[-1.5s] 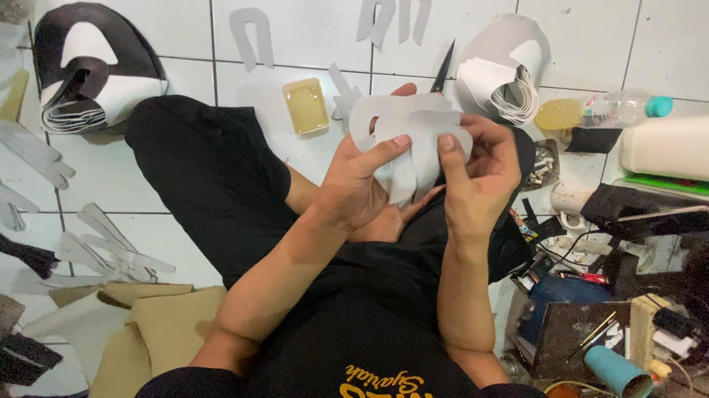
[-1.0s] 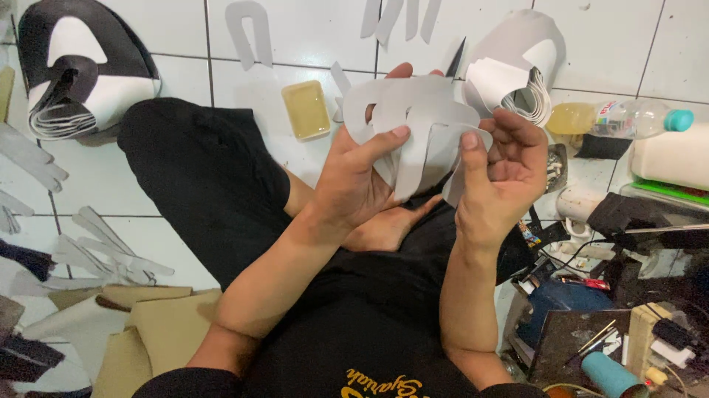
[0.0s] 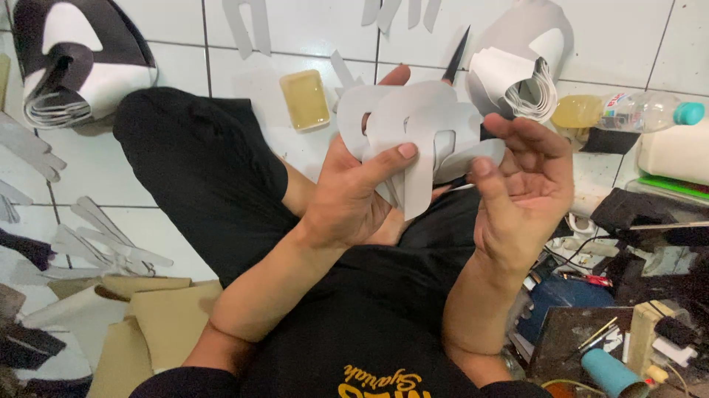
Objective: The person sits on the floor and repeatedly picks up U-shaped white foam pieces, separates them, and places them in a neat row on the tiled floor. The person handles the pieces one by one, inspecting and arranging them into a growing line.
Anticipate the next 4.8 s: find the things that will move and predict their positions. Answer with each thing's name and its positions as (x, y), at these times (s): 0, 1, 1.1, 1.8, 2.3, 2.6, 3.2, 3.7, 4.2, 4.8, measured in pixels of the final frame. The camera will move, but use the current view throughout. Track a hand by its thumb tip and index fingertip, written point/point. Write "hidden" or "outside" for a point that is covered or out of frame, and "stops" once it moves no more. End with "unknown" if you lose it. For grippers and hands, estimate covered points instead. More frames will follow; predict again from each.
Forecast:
stack of U-shaped foam pieces: (405, 128) (391, 139) (386, 139) (401, 159) (408, 153) (408, 156) (406, 155) (403, 152) (376, 162) (363, 191)
U-shaped white foam piece: (470, 161) (416, 93) (403, 85) stops
U-shaped white foam piece: hidden hidden hidden hidden hidden hidden hidden (451, 133) (449, 127) (380, 34)
left hand: (413, 146)/(402, 77) (416, 145)/(402, 120) (415, 141)/(399, 121) (415, 148)/(407, 137) (408, 146)/(410, 137) (407, 145)/(411, 135) (403, 147)/(406, 137) (399, 139)/(405, 134) (389, 151)/(395, 143) (373, 174)/(375, 171)
right hand: (479, 161)/(523, 128) (434, 87)/(434, 83) (421, 91)/(439, 80) (440, 147)/(458, 127) (447, 142)/(455, 133) (451, 141)/(456, 132) (452, 143)/(450, 132) (466, 135)/(461, 127) (471, 118)/(461, 121) (384, 11)/(382, 8)

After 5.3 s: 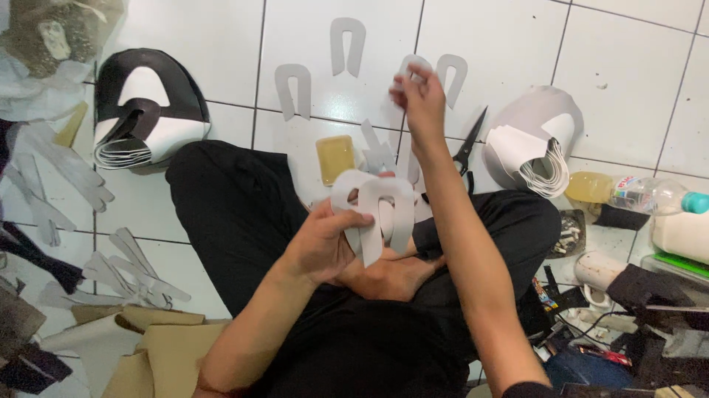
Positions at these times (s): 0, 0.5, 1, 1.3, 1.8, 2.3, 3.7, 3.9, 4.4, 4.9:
stack of U-shaped foam pieces: (374, 208) (408, 211) (414, 210) (425, 203) (434, 206) (437, 208) (437, 207) stops
left hand: (372, 218)/(389, 180) (417, 218)/(423, 194) (414, 218)/(421, 194) (434, 210)/(434, 202) (446, 215)/(447, 219) (447, 220)/(450, 230) (451, 219)/(454, 217) (441, 222)/(449, 211) (426, 224)/(444, 194) (433, 226)/(450, 180)
right hand: (408, 78)/(410, 68) (429, 214)/(442, 184) (446, 200)/(448, 182) (451, 190)/(453, 173) (467, 198)/(470, 176) (465, 201)/(471, 184) (481, 195)/(473, 190) (481, 188)/(472, 188) (516, 191)/(476, 190) (556, 205)/(480, 185)

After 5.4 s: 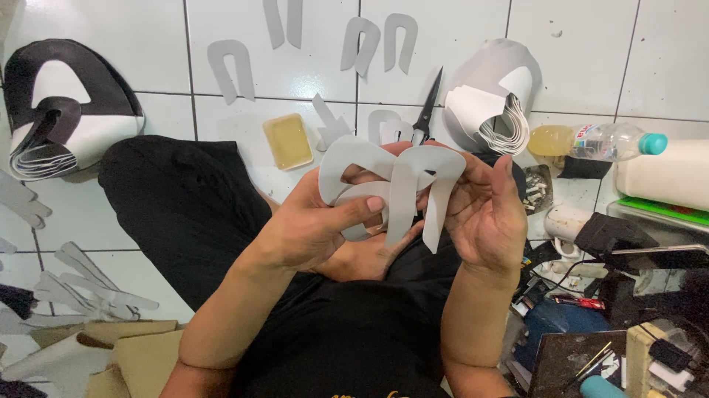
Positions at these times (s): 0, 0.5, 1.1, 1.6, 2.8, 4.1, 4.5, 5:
stack of U-shaped foam pieces: (382, 179) (381, 157) (367, 139) (350, 133) (348, 160) (389, 238) (390, 239) (393, 230)
U-shaped white foam piece: (425, 182) (417, 167) (398, 161) (400, 127) outside stops
left hand: (380, 200)/(401, 149) (400, 173)/(406, 157) (392, 166)/(406, 147) (369, 141)/(370, 120) (362, 174)/(370, 163) (381, 256)/(395, 245) (383, 253)/(392, 243) (384, 245)/(389, 238)
right hand: (507, 160)/(437, 149) (468, 151)/(431, 136) (426, 153)/(431, 138) (434, 118)/(427, 114) (373, 59)/(356, 63) (432, 217)/(433, 217) (438, 214)/(436, 219) (434, 201)/(430, 204)

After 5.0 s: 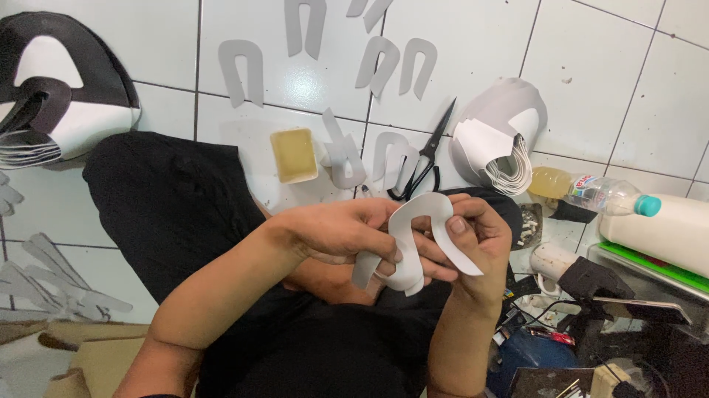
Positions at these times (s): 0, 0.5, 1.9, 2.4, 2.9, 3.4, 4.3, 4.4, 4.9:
stack of U-shaped foam pieces: (412, 243) (446, 214) (390, 145) (421, 203) (448, 246) (462, 219) (445, 207) (430, 197) (439, 153)
U-shaped white foam piece: (430, 227) (471, 200) (456, 10) stops
left hand: (407, 259)/(413, 252) (441, 226)/(444, 217) (390, 129)/(416, 83) (382, 147)/(439, 100) (416, 214)/(432, 202) (425, 180)/(443, 168) (421, 180)/(433, 165) (412, 179)/(419, 165) (372, 186)/(372, 176)
right hand: (455, 218)/(448, 219) (503, 198)/(494, 198) (413, 166)/(385, 156) (428, 220)/(428, 190) (457, 243)/(452, 217) (472, 194)/(468, 192) (444, 189)/(451, 168) (431, 181)/(435, 168) (450, 136)/(450, 129)

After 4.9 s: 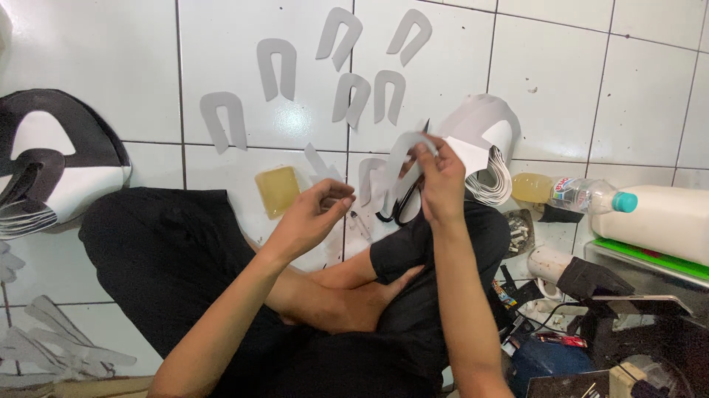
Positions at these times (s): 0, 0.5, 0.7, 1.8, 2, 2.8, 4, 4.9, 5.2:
stack of U-shaped foam pieces: (405, 160) (401, 35) stops
U-shaped white foam piece: (373, 179) (373, 179) (373, 179) (386, 209) (381, 217) (394, 233) (394, 248) (376, 234) (377, 234)
U-shaped white foam piece: hidden hidden hidden (411, 210) (423, 221) (448, 283) (447, 248) (431, 232) (433, 232)
left hand: (351, 199)/(352, 190) (349, 249)/(337, 254) (345, 241)/(338, 245) (393, 199)/(388, 204) (388, 203)/(382, 203) (379, 234)/(415, 197) (407, 267)/(420, 202) (396, 248)/(409, 198) (397, 251)/(410, 199)
right hand: (421, 145)/(420, 139) (425, 57)/(445, 45) (382, 153)/(387, 138) (394, 215)/(414, 179) (404, 230)/(437, 192) (434, 291)/(456, 262) (423, 241)/(466, 206) (463, 244)/(488, 209) (462, 245)/(490, 208)

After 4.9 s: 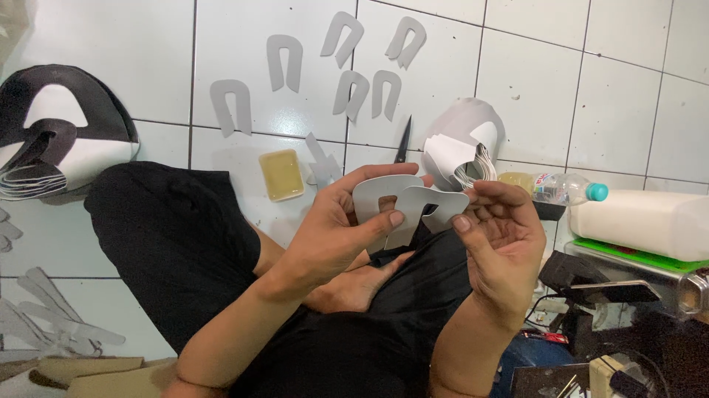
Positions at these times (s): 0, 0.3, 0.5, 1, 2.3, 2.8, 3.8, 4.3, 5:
U-shaped white foam piece: (384, 203) (385, 204) (386, 203) (390, 208) (393, 211) (394, 212) (395, 213) (395, 204) (393, 201)
left hand: (403, 214)/(415, 171) (404, 216)/(416, 171) (403, 216)/(420, 172) (408, 218)/(426, 175) (411, 222)/(430, 183) (411, 222)/(432, 186) (413, 225)/(432, 185) (408, 215)/(432, 177) (408, 211)/(429, 168)

